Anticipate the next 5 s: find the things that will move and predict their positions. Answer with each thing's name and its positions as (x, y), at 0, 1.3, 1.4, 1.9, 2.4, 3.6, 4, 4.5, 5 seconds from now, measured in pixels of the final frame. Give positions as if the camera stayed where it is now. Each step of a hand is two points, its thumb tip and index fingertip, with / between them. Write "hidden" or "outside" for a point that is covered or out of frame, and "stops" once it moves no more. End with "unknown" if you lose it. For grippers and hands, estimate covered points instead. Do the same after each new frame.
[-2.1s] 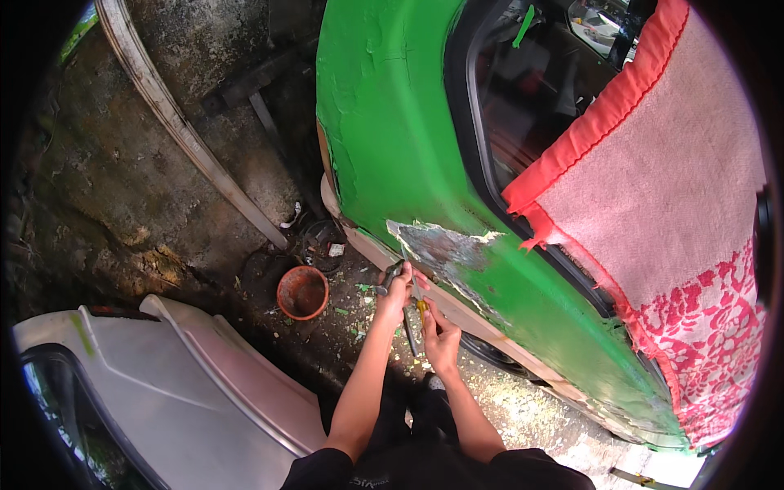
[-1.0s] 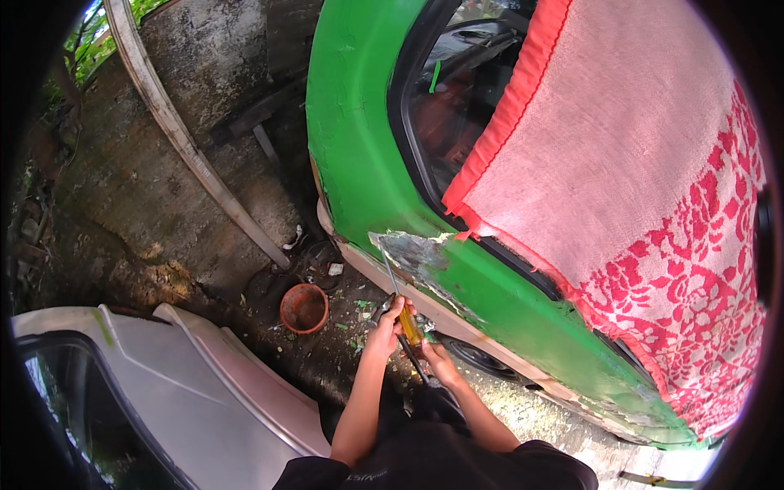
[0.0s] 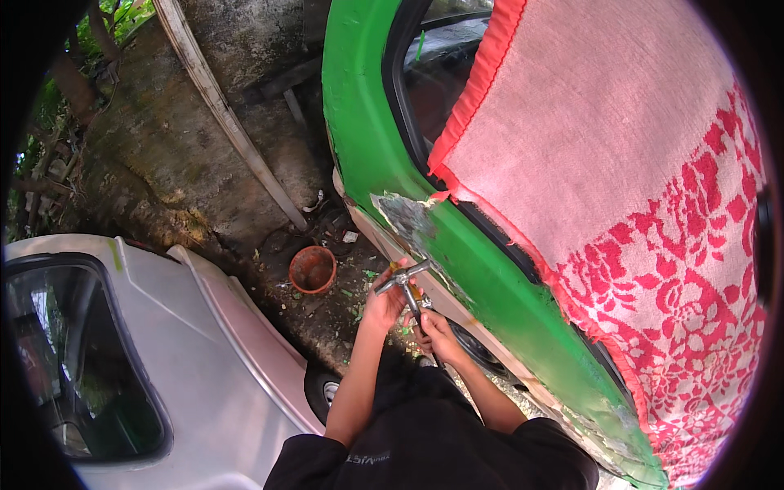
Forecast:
screwdriver with amber handle: (398, 272) (403, 257) (405, 255) (407, 250) (410, 248) (388, 260) (388, 253) (405, 255) (402, 254)
metal hammer with dark handle: (405, 288) (435, 317) (420, 293) (419, 290) (465, 321) (434, 303) (428, 299) (442, 291) (445, 291)
left hand: (395, 273)/(408, 261) (394, 238)/(410, 239) (396, 236)/(412, 237) (398, 236)/(415, 235) (398, 233)/(415, 232) (390, 236)/(395, 244) (389, 230)/(392, 238) (402, 234)/(405, 240) (398, 231)/(400, 237)
right hand: (422, 313)/(408, 326) (434, 321)/(438, 307) (428, 314)/(432, 295) (432, 310)/(434, 293) (445, 313)/(450, 305) (430, 317)/(435, 297) (433, 317)/(435, 295) (438, 308)/(444, 294) (440, 311)/(443, 301)

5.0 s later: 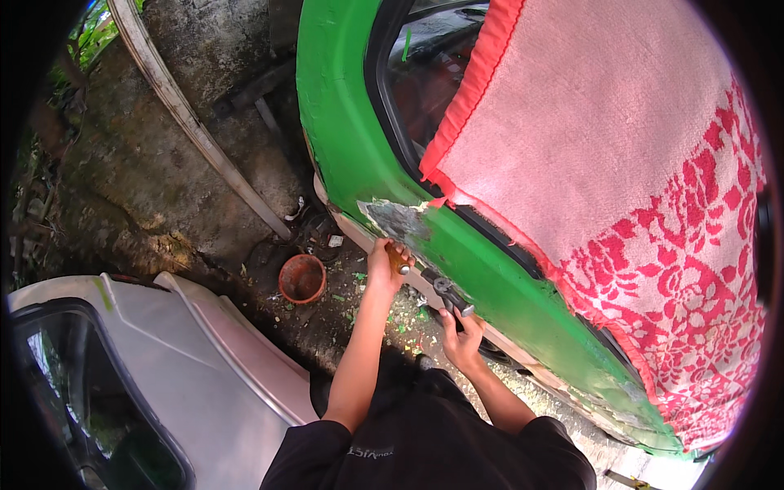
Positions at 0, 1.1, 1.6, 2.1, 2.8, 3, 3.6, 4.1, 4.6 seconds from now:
screwdriver with amber handle: (396, 258) (384, 271) (383, 264) (382, 258) (396, 273) (392, 271) (388, 268) (381, 256) (387, 264)
metal hammer with dark handle: (445, 293) (409, 309) (403, 322) (425, 310) (429, 311) (435, 313) (416, 313) (426, 316) (440, 309)
right hand: (442, 313)/(444, 303) (421, 323)/(417, 304) (419, 331)/(415, 314) (433, 321)/(432, 298) (432, 330)/(435, 312) (436, 331)/(438, 314) (425, 328)/(424, 311) (425, 327)/(425, 310) (433, 324)/(437, 309)

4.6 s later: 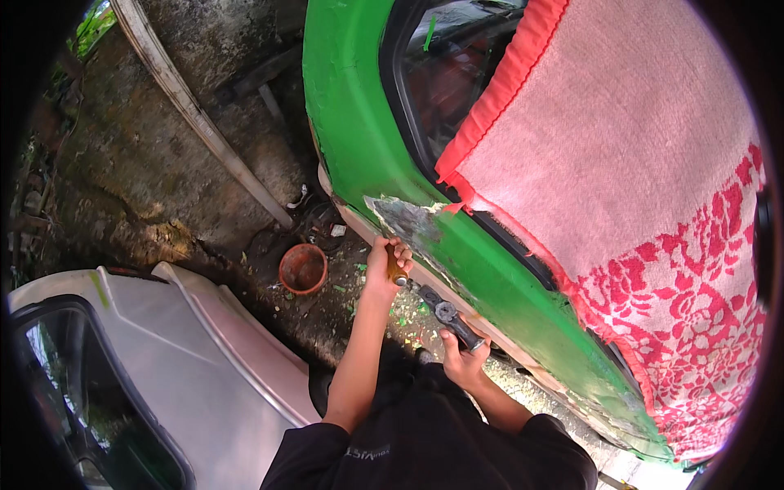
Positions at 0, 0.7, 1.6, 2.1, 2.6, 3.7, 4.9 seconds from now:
screwdriver with amber handle: (393, 263) (392, 261) (388, 264) (381, 275) (394, 273) stops
metal hammer with dark handle: (448, 316) (442, 364) (444, 312) (435, 299) (440, 302) (426, 322) (430, 324)
left hand: (390, 237)/(392, 243) (388, 234)/(390, 240) (385, 236)/(388, 242) (380, 249)/(383, 255) (391, 249)/(399, 254) stops
right hand: (440, 331)/(444, 316) (433, 343)/(435, 332) (438, 326)/(444, 303) (434, 319)/(435, 314) (436, 324)/(440, 317) (431, 341)/(430, 336) (445, 339)/(440, 318)

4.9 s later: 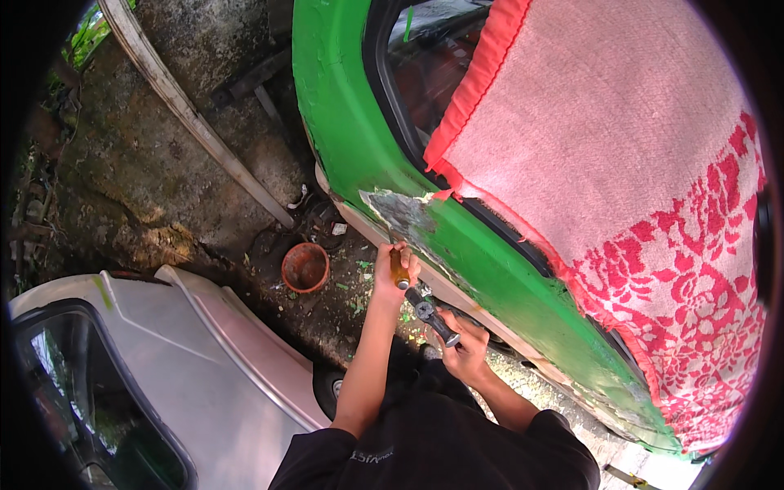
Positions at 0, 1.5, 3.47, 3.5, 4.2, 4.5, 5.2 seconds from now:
metal hammer with dark handle: (428, 314) (417, 310) (459, 336) (462, 339) (448, 336) (443, 345) (417, 338)
right hand: (443, 329)/(436, 307) (429, 324)/(428, 304) (459, 337)/(462, 322) (462, 342)/(466, 327) (450, 342)/(453, 326) (448, 349)/(447, 333) (428, 345)/(428, 327)

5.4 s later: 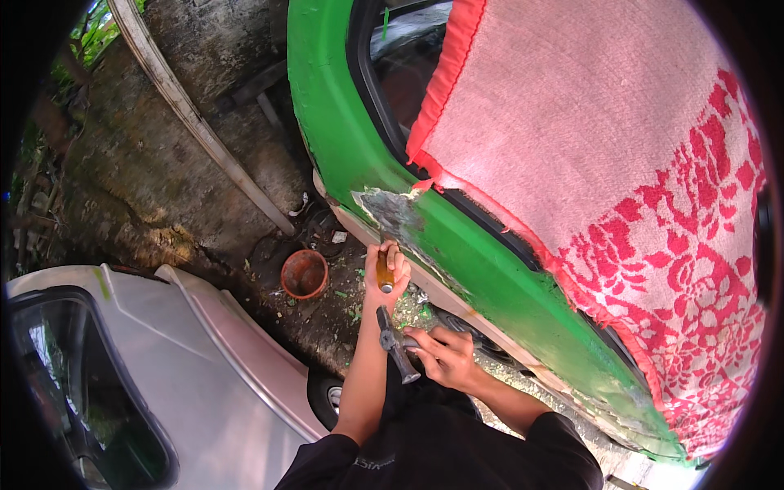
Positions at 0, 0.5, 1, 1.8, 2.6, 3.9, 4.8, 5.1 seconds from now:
screwdriver with amber handle: (385, 268) (381, 266) (377, 266) (374, 290) (393, 289) (368, 267) (337, 257) (337, 246)
metal hammer with dark handle: (393, 342) (402, 349) (382, 346) (421, 309) (434, 310) (428, 312) (425, 284) (429, 277)
left hand: (379, 240)/(384, 247) (378, 240)/(382, 247) (378, 239)/(380, 245) (373, 262)/(381, 263) (392, 268)/(400, 265) (376, 248)/(380, 250) (351, 269)/(346, 248) (348, 252)/(346, 245)
right hand: (413, 347)/(407, 328) (424, 341)/(415, 323) (406, 342)/(396, 324) (430, 331)/(430, 308) (429, 329)/(436, 317) (424, 334)/(430, 326) (424, 304)/(429, 291) (426, 299)/(434, 284)

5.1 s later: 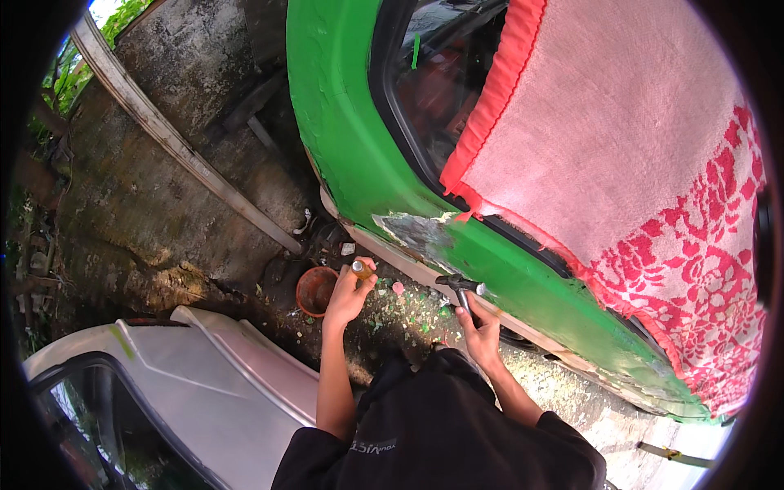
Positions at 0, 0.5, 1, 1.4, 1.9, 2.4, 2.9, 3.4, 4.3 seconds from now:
screwdriver with amber handle: (363, 269) (358, 228) (375, 243) (386, 242) (389, 243) (391, 241) (381, 238) (395, 244) (375, 239)
metal hammer with dark handle: (458, 288) (442, 279) (440, 273) (419, 269) (415, 257) (387, 242) (386, 240) (392, 251) (401, 237)
left hand: (375, 274)/(371, 268) (372, 231)/(366, 223) (376, 244)/(388, 238) (387, 243)/(397, 236) (385, 247)/(400, 234) (391, 239)/(405, 230) (380, 241)/(396, 228) (383, 245)/(402, 238) (376, 243)/(388, 239)
right hand: (458, 310)/(464, 293) (439, 302)/(449, 283) (438, 301)/(445, 285) (417, 308)/(422, 286) (418, 299)/(427, 277) (415, 301)/(410, 249) (412, 289)/(406, 244) (420, 293)/(407, 253) (424, 289)/(421, 244)

